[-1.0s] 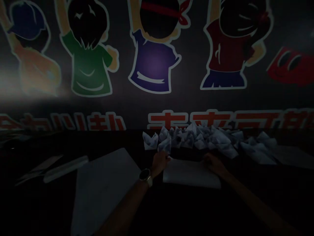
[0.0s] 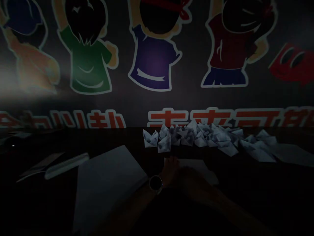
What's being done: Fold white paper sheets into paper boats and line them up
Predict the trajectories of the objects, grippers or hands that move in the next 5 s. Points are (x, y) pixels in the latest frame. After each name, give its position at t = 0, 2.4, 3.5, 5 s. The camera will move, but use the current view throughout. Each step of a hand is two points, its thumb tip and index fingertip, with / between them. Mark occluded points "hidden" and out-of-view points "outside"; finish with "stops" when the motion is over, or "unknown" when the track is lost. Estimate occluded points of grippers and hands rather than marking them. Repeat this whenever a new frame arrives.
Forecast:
white paper sheet: (191, 170) (168, 167) (192, 170) (216, 160)
left hand: (180, 170)/(178, 163) (169, 170)/(171, 161) (190, 169)/(186, 145) (203, 137)/(205, 144)
right hand: (181, 181)/(179, 176) (189, 181)/(184, 178) (198, 155)/(198, 159) (217, 155)/(214, 152)

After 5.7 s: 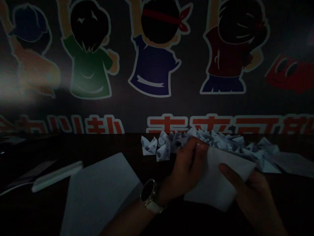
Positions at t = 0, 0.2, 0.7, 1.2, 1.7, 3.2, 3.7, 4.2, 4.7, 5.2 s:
white paper sheet: (218, 177) (218, 177) (195, 174) (197, 167) (193, 175) (185, 162) (191, 169) (187, 183) (189, 185) (182, 185)
left hand: (204, 147)/(206, 155) (203, 147)/(205, 155) (197, 145)/(197, 150) (190, 138)/(190, 145) (192, 145)/(195, 144) (175, 130)/(176, 138) (179, 144)/(183, 143) (180, 164)/(182, 157) (187, 189)/(183, 172) (180, 184)/(182, 170)
right hand: (218, 167)/(217, 165) (218, 166)/(217, 164) (219, 169)/(226, 174) (216, 159)/(212, 157) (210, 161)/(208, 161) (209, 159)/(204, 158) (210, 159)/(204, 161) (192, 163)/(192, 166) (193, 167)/(192, 169) (192, 184)/(181, 175)

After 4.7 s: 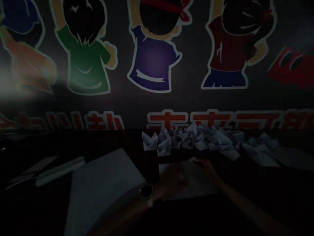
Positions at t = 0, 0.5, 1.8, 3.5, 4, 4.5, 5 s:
white paper sheet: (189, 178) (183, 179) (182, 178) (196, 178) (215, 205) (191, 169) (191, 169)
left hand: (187, 183)/(183, 166) (181, 178)/(182, 165) (182, 177)/(182, 166) (186, 191)/(190, 176) (197, 217)/(204, 203) (183, 178)/(185, 172) (186, 178)/(185, 175)
right hand: (193, 161)/(192, 164) (192, 177)/(182, 169) (185, 173)/(179, 165) (208, 221)/(195, 199) unknown

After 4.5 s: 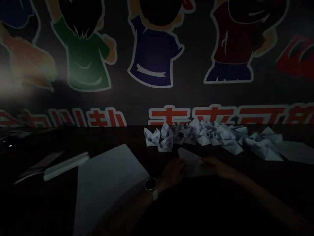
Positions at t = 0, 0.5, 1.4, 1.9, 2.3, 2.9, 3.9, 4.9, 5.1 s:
white paper sheet: (194, 164) (193, 164) (193, 163) (193, 163) (193, 162) (194, 163) (197, 164) (187, 165) (187, 165)
left hand: (186, 173)/(188, 167) (189, 172)/(188, 169) (188, 171)/(189, 166) (185, 174)/(189, 170) (190, 173)/(193, 168) (188, 174)/(195, 168) (184, 173)/(193, 169) (188, 179)/(189, 169) (188, 177)/(189, 169)
right hand: (200, 166)/(200, 171) (200, 164)/(198, 163) (200, 162)/(198, 162) (200, 161)/(198, 162) (200, 161)/(198, 161) (209, 170)/(201, 161) (192, 189)/(181, 181) (196, 175)/(192, 169) (195, 177)/(192, 169)

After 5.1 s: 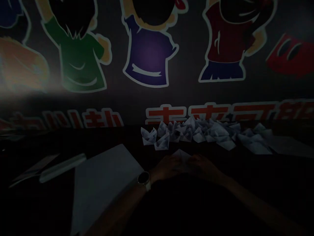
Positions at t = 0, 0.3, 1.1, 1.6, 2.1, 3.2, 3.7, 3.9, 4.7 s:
left hand: (183, 173)/(185, 165) (183, 170)/(188, 165) (177, 160)/(173, 162) (176, 159)/(173, 160) (176, 160)/(175, 158) (190, 186)/(189, 165) (186, 187)/(187, 165) (173, 186)/(173, 164) (173, 168)/(175, 160)
right hand: (190, 173)/(187, 165) (191, 169)/(186, 166) (192, 161)/(192, 163) (194, 161)/(193, 163) (194, 161)/(191, 160) (207, 160)/(204, 157) (191, 180)/(185, 164) (192, 179)/(185, 163) (211, 181)/(203, 168)

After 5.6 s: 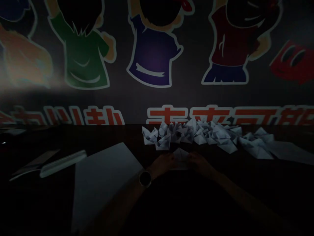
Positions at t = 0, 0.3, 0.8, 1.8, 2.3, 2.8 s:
right hand: (188, 164)/(185, 165) (188, 163)/(185, 164) (188, 164)/(184, 153) (194, 156)/(193, 157) (195, 156)/(195, 156) (204, 158)/(200, 156)

